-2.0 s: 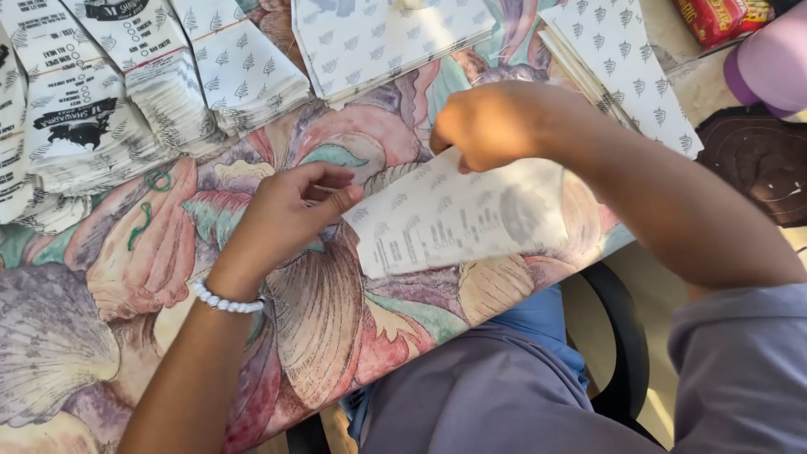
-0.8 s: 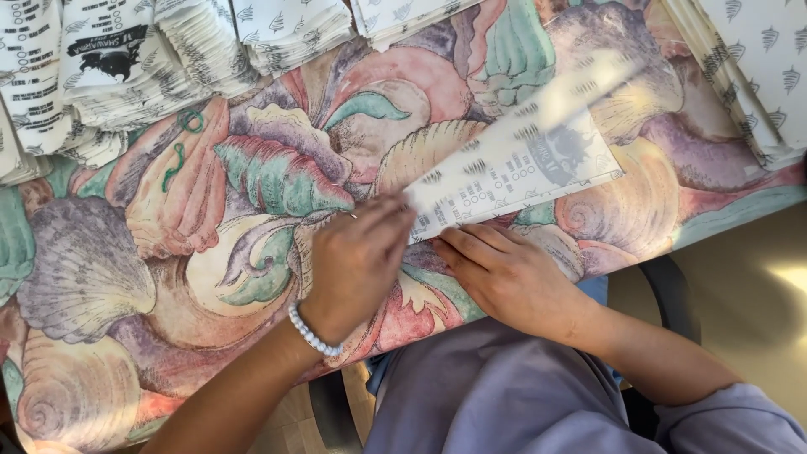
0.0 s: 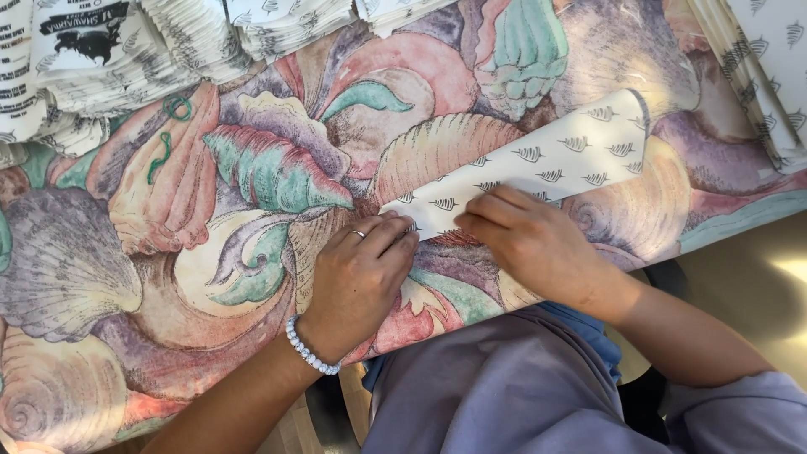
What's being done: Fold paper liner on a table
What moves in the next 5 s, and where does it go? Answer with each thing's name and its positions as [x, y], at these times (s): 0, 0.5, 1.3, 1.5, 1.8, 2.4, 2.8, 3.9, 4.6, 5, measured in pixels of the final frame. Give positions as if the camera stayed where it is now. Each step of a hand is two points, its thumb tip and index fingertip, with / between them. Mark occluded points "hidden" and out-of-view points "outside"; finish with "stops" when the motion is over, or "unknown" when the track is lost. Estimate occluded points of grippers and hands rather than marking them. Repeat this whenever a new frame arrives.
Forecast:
folded leaf-print paper liner: [523, 168] [515, 173] [509, 175] [506, 176] [505, 175] [508, 169] [506, 169] [494, 174] [492, 170] [496, 166]
left hand: [412, 244]/[417, 234] [408, 244]/[415, 235] [386, 252]/[420, 233] [397, 252]/[418, 232] [389, 248]/[407, 231] [379, 261]/[407, 231] [384, 247]/[401, 237] [372, 261]/[423, 221] [406, 225]/[432, 234] [412, 221]/[436, 224]
right hand: [474, 223]/[463, 220] [549, 210]/[524, 201] [567, 209]/[551, 193] [567, 205]/[556, 196] [565, 205]/[556, 198] [496, 230]/[481, 217] [540, 211]/[515, 199] [560, 115]/[562, 117] [589, 188]/[560, 189] [600, 191]/[568, 186]

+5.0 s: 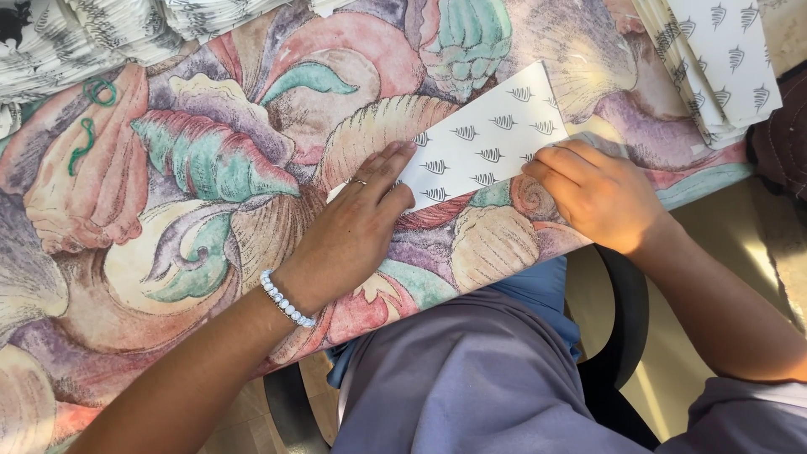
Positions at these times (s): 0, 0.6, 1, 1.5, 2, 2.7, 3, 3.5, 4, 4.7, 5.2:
folded leaf-print paper liner: [462, 148] [461, 151] [470, 158] [467, 143] [451, 154] [452, 173] [604, 57] outside [696, 36] stops
left hand: [379, 205]/[404, 207] [397, 209]/[418, 193] [391, 214]/[420, 197] [395, 211]/[454, 176] [381, 183]/[370, 176] [333, 215]/[329, 217] [486, 134]/[490, 112] [424, 81]/[439, 65] [374, 25]/outside [375, 25]/[371, 23] outside
right hand: [562, 171]/[532, 167] [465, 176]/[445, 129] [526, 104]/[528, 87] [521, 163]/[506, 169] [498, 175]/[509, 179] [653, 144]/[652, 142] [636, 114]/[655, 79] outside [382, 15]/outside outside outside

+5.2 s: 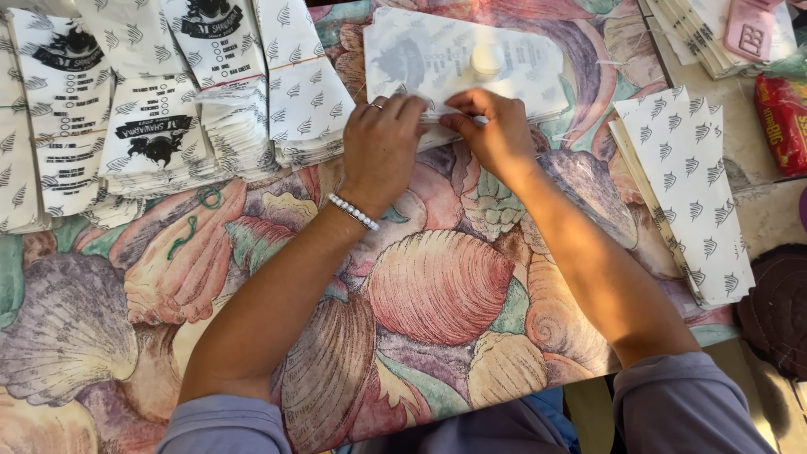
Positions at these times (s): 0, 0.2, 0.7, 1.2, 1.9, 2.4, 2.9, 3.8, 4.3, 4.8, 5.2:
white printed paper liner: [454, 63] [455, 61] [458, 60] [467, 61] [481, 77] [433, 80] [364, 186] [345, 277] [345, 282] [347, 273] [349, 235]
small round white container: [488, 59] [488, 59] hidden hidden hidden [521, 40] [526, 145] [535, 325] [613, 268] [497, 116] [448, 85]
left hand: [433, 122]/[425, 109] [411, 116]/[419, 106] [422, 123]/[420, 91] [425, 105]/[427, 109] [380, 25]/[396, 68] [405, 81]/[397, 72] [320, 195]/[309, 163] [292, 246]/[296, 221] [297, 241]/[297, 235] [294, 236]/[298, 218] [290, 222]/[288, 204]
right hand: [441, 120]/[447, 106] [445, 114]/[451, 78] [470, 71]/[487, 37] [464, 86]/[473, 56] [553, 64]/[508, 42] [499, 50]/[521, 8] [524, 197]/[537, 82] [453, 193]/[446, 175] [596, 304]/[591, 227] [482, 130]/[477, 97] [523, 185]/[483, 83]

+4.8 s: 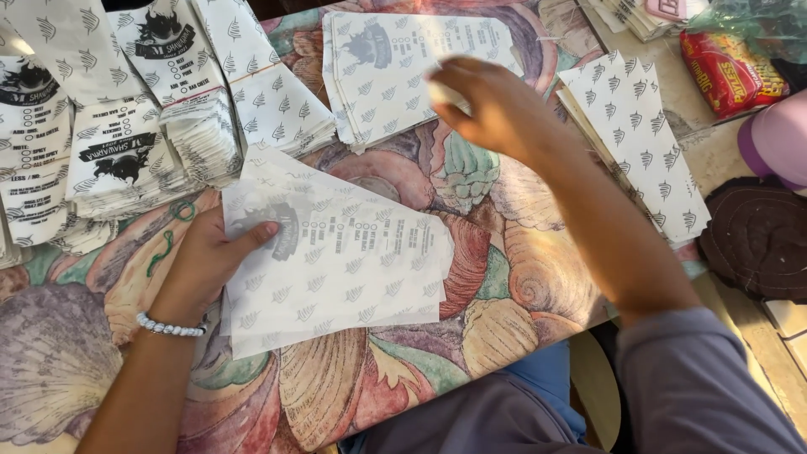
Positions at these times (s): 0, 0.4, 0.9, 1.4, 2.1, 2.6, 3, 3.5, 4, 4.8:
white printed paper liner: [330, 255] [326, 215] [342, 154] [359, 167] [372, 164] [369, 140] [370, 150] [367, 146] [367, 151] [348, 160]
small round white container: [444, 91] [393, 68] stops
left hand: [276, 227]/[277, 213] [269, 211]/[265, 196] [290, 180]/[281, 171] [275, 178]/[273, 169] [284, 181]/[278, 176] [279, 174]/[266, 161] [286, 170]/[279, 157] [277, 177]/[269, 153] [272, 180]/[265, 155] [291, 205]/[304, 207]
right hand: [433, 105]/[424, 77] [469, 137]/[424, 59] [450, 164]/[459, 121] [452, 161]/[469, 108] [463, 153]/[478, 103] [461, 154]/[483, 97] [459, 159]/[478, 99] [461, 156]/[473, 104] [479, 156]/[491, 88] [408, 115]/[407, 115]

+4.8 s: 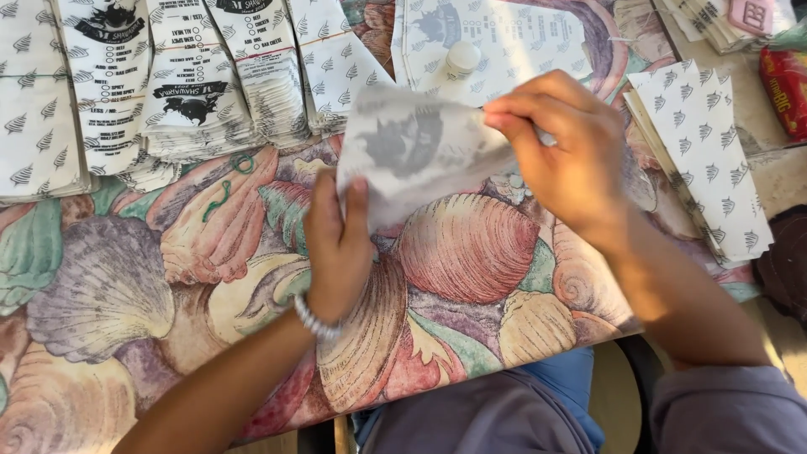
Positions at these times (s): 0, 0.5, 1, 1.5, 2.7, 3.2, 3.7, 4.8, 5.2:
white printed paper liner: [422, 145] [467, 275] [468, 273] [470, 276] [479, 283] [485, 280] stops
left hand: [358, 183]/[367, 187] [401, 219]/[403, 193] [394, 210]/[397, 211] [377, 225]/[389, 220] [416, 254]/[418, 214] [417, 266]/[419, 216] [417, 262]/[434, 209] [433, 255]/[450, 205] [437, 260]/[451, 208]
right hand: [492, 108]/[491, 107] [448, 204]/[446, 202] [457, 204]/[452, 201] [471, 209]/[443, 207] [504, 209]/[458, 205] [553, 203]/[500, 199] [542, 211]/[487, 203] [539, 210]/[521, 211] [552, 211]/[506, 197]

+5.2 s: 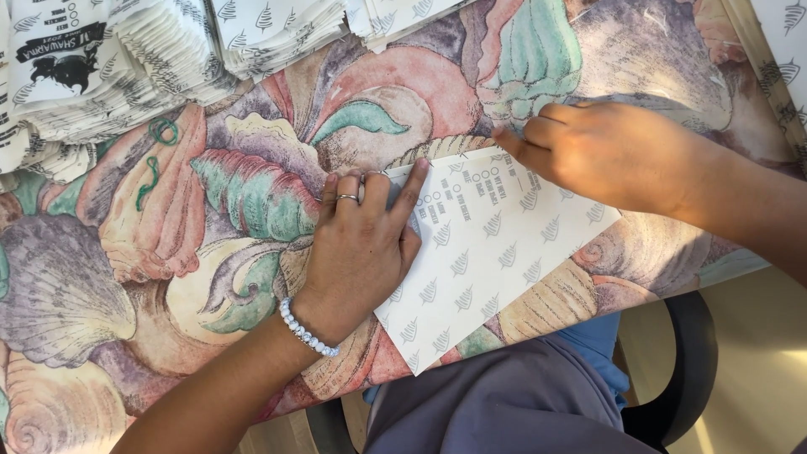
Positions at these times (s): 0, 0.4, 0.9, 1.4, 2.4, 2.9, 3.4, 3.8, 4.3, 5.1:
white printed paper liner: [479, 240] [472, 241] [459, 249] [454, 252] [461, 258] [460, 256] [455, 232] [479, 209] outside [478, 198]
left hand: [412, 226]/[423, 159] [403, 218]/[416, 163] [402, 225]/[413, 169] [407, 224]/[410, 171] [400, 220]/[393, 176] [409, 219]/[413, 180] [477, 191]/[462, 121] [471, 154]/[465, 135] [361, 43]/[360, 43] [301, 176]/[302, 135]
right hand: [567, 143]/[504, 129] [584, 151]/[560, 139] [489, 183]/[482, 162] [441, 198]/[441, 188] [524, 197]/[499, 179] [464, 197]/[454, 191] [573, 137]/[567, 146] [645, 83]/[645, 45] [542, 48]/[537, 22] [463, 130]/[447, 106]

